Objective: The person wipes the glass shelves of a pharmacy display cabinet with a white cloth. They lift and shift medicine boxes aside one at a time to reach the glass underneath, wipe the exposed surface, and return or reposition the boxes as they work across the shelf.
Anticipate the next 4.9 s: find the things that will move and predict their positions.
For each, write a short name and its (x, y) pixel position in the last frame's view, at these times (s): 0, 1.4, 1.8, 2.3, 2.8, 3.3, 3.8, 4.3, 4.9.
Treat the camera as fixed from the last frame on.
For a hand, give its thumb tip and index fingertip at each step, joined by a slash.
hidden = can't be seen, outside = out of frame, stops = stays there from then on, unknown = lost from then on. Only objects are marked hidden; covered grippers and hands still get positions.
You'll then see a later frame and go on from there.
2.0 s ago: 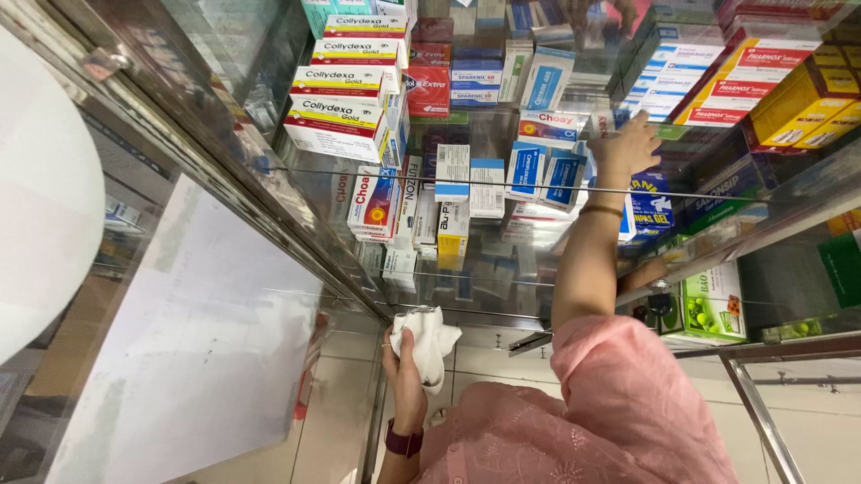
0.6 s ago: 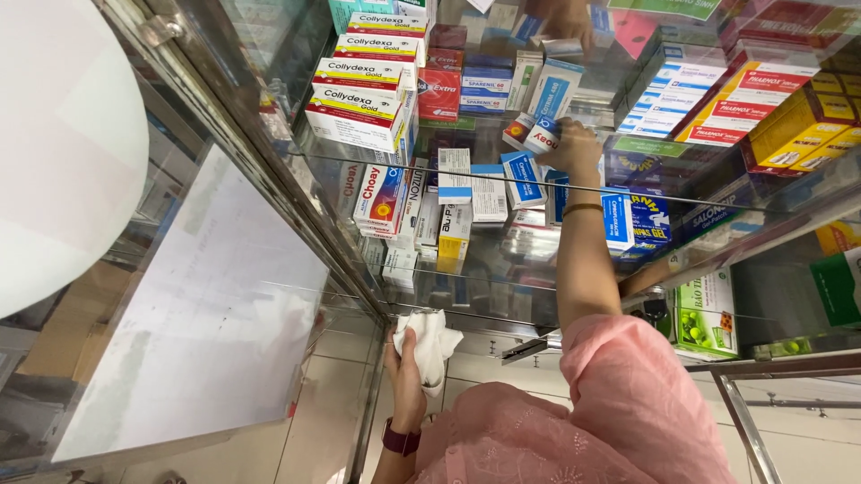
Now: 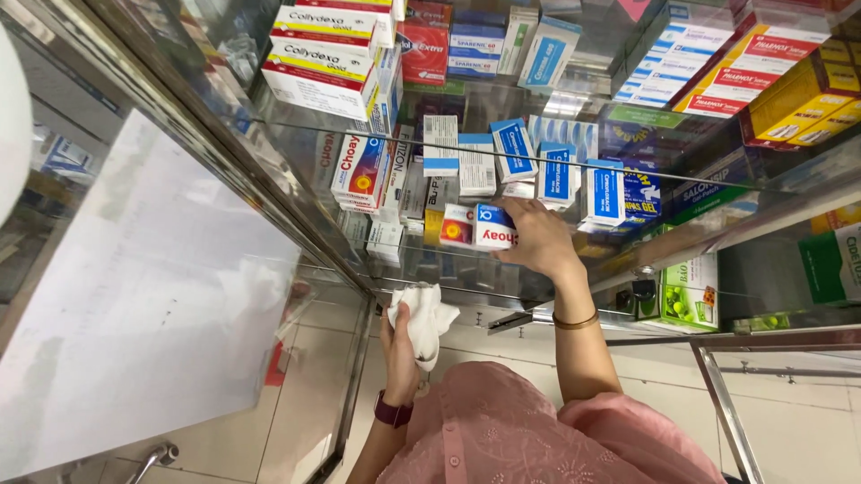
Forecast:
white cloth: (424, 320) (426, 303) (387, 295) (396, 306) (399, 308) (400, 310) (414, 298) (433, 293) (435, 314)
Alpha Choay medicine box: (478, 226) (436, 296) (430, 210) (355, 153) (349, 165) stops
Alpha Choay medicine box: hidden (468, 236) (468, 236) (468, 236) (468, 236) (468, 236) (468, 232) (464, 317) (460, 322)
left hand: (400, 305)/(403, 295) (426, 294)/(403, 274) (365, 290)/(368, 283) (373, 296)/(377, 291) (378, 295)/(384, 289) (379, 297)/(382, 292) (377, 304)/(394, 278) (459, 304)/(417, 259) (458, 313)/(433, 271)
right hand: (499, 260)/(499, 207) (454, 300)/(443, 261) (448, 208)/(462, 167) (367, 160)/(405, 117) (364, 210)/(372, 115) (377, 219)/(390, 117) (483, 260)/(507, 212) (470, 326)/(459, 278) (468, 306)/(452, 285)

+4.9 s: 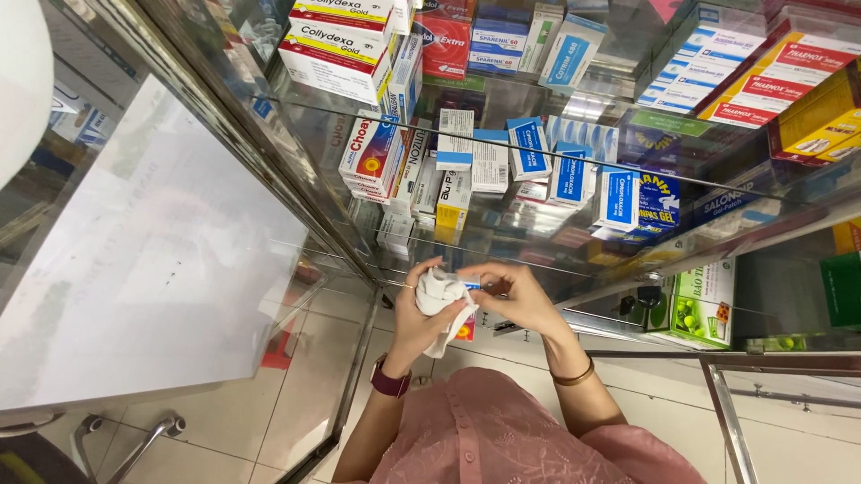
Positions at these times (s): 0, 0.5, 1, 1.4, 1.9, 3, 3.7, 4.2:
white cloth: (440, 304) (422, 299) (416, 301) (410, 304) (415, 302) (488, 279) (464, 295) (506, 299)
Alpha Choay medicine box: (464, 307) (437, 263) (389, 136) (379, 126) (377, 133) (374, 143) stops
blue and white Ciprofloxacin box: (491, 160) (491, 160) (491, 160) (491, 160) (491, 160) (493, 250) (516, 288) (535, 289)
left hand: (463, 304)/(441, 261) (438, 290)/(414, 263) (421, 284)/(405, 265) (414, 286)/(399, 268) (418, 283)/(402, 266) (505, 284)/(466, 236) (478, 280)/(461, 246) (520, 323)/(515, 262)
right hand: (473, 299)/(460, 277) (452, 275)/(459, 224) (407, 126)/(422, 105) (380, 157)/(413, 83) (383, 181)/(414, 86) (510, 264)/(491, 231) (523, 298)/(535, 270) (529, 301)/(525, 271)

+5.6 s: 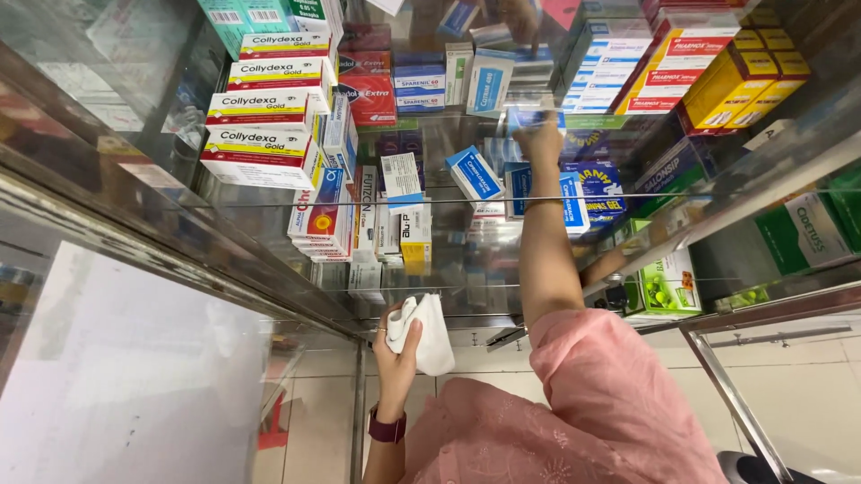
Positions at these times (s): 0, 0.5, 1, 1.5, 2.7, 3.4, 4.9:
white cloth: (421, 333) (421, 327) (427, 328) (428, 326) (500, 316) (486, 301) (513, 336)
blue and white Ciprofloxacin box: (533, 121) (532, 98) (533, 108) (533, 108) (533, 108) (533, 108) hidden
blue and white Ciprofloxacin box: (475, 175) (475, 175) (475, 175) (448, 228) (425, 325) (477, 332) (552, 115)
left hand: (416, 321)/(409, 303) (416, 317)/(408, 300) (424, 316)/(415, 297) (414, 316)/(401, 292) (432, 343)/(426, 335) (452, 346)/(461, 322) (528, 132)/(547, 94)
right hand: (514, 133)/(546, 112) (522, 116)/(537, 90) (478, 147)/(506, 120) (453, 262)/(466, 199) (516, 315)/(506, 304) (501, 297)/(491, 269) (520, 333)/(511, 319)

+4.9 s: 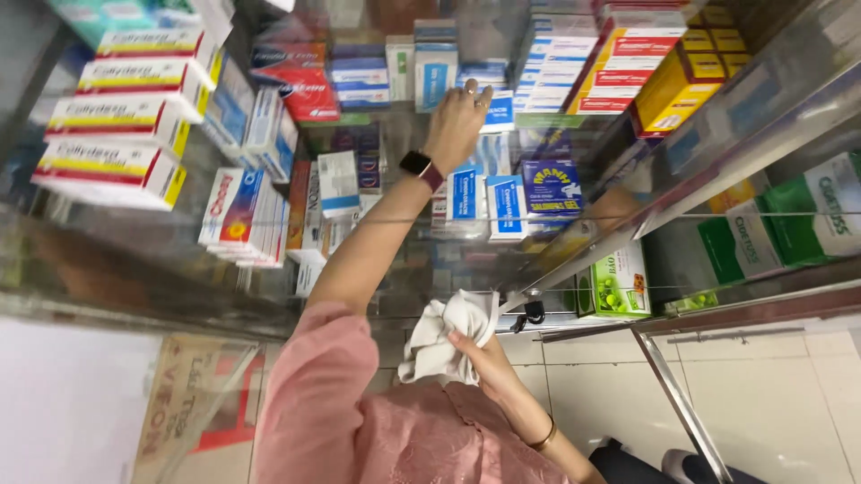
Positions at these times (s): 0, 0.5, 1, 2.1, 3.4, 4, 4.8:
white cloth: (448, 336) (441, 330) (436, 329) (434, 323) (441, 259) (442, 275) (435, 286)
blue and white Ciprofloxacin box: (490, 110) (491, 94) (485, 96) stops
blue and white Ciprofloxacin box: (464, 195) (464, 195) (464, 195) (467, 200) (389, 246) (414, 254) (406, 184)
left hand: (469, 127)/(485, 89) (481, 109)/(490, 105) (485, 119)/(501, 105) (456, 241)/(483, 167) (422, 279)/(361, 218) (435, 307)/(412, 219) (400, 210)/(388, 172)
right hand: (453, 334)/(448, 318) (441, 330)/(440, 317) (436, 328)/(435, 314) (452, 311)/(441, 303) (462, 250)/(435, 226) (432, 264)/(429, 252) (462, 263)/(445, 256)

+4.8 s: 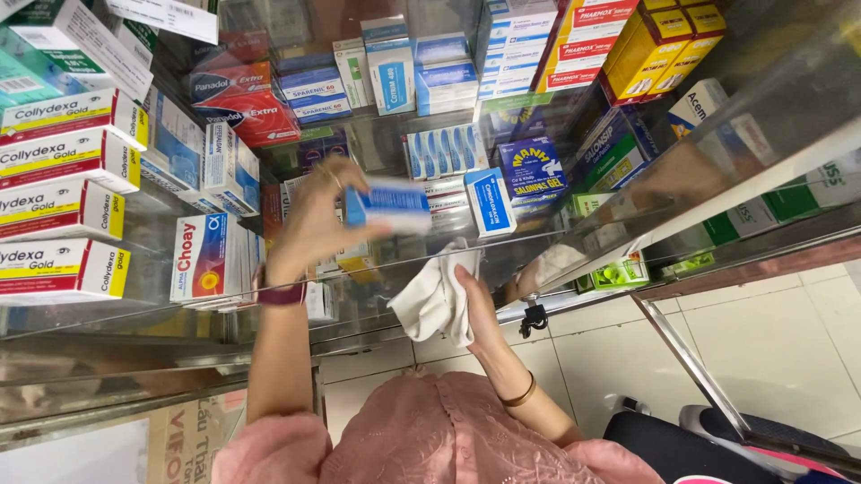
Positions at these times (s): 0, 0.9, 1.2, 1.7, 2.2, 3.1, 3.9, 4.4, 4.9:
white cloth: (436, 296) (429, 306) (430, 306) (428, 305) (431, 291) (458, 262) (440, 260) (443, 259) (434, 258)
blue and white Ciprofloxacin box: (387, 206) (454, 74) (455, 68) (443, 73) (443, 73) (443, 73) (443, 73) (443, 73) hidden
blue and white Ciprofloxacin box: (490, 202) (490, 202) (490, 202) (490, 202) (428, 172) (389, 257) (400, 248) (399, 159) (458, 65)
left hand: (386, 231)/(365, 194) (450, 101)/(451, 60) (445, 94)/(446, 56) (504, 211)/(508, 145) (428, 188)/(429, 145) (372, 259)/(353, 234) (382, 252)/(346, 210) (398, 192)/(387, 141) (456, 94)/(456, 49)
right hand: (459, 268)/(439, 262) (444, 279)/(434, 270) (442, 279)/(433, 271) (441, 279)/(431, 272) (460, 270)/(447, 265) (456, 255)/(453, 241) (427, 240)/(434, 224) (466, 239)/(459, 232) (454, 242)/(451, 231)

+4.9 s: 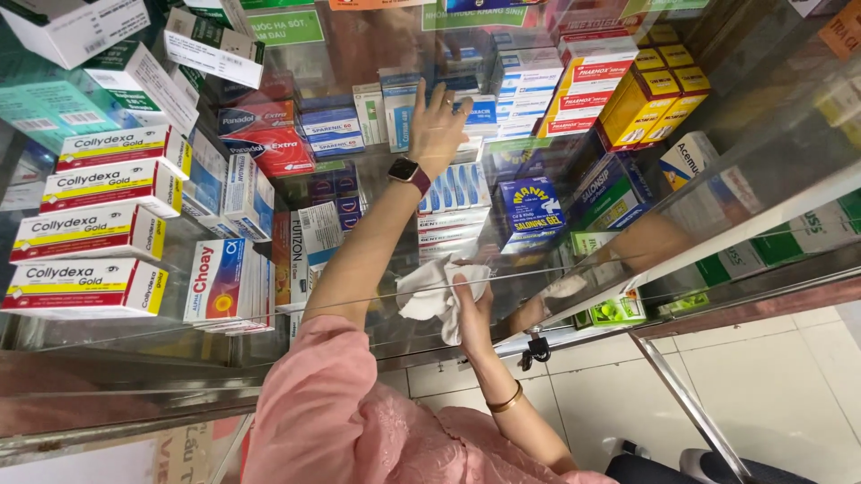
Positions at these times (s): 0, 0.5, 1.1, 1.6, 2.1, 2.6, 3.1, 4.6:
white cloth: (440, 293) (437, 295) (444, 293) (452, 298) (439, 298) (438, 302) (441, 298) (465, 308)
blue and white Ciprofloxacin box: (320, 234) (320, 234) (320, 234) (320, 234) (320, 234) (383, 270) (408, 324) (431, 294)
left hand: (466, 139)/(467, 100) (458, 121)/(456, 93) (512, 142)/(526, 121) (503, 140)/(534, 115) (412, 218)/(382, 179) (369, 283)/(366, 259) (381, 314)/(400, 293) (426, 320)/(419, 265)
right hand: (460, 278)/(457, 267) (456, 277)/(453, 266) (458, 278)/(455, 267) (457, 280)/(455, 269) (460, 283)/(457, 270) (448, 305)/(450, 273) (440, 282)/(436, 261) (460, 291)/(447, 279)

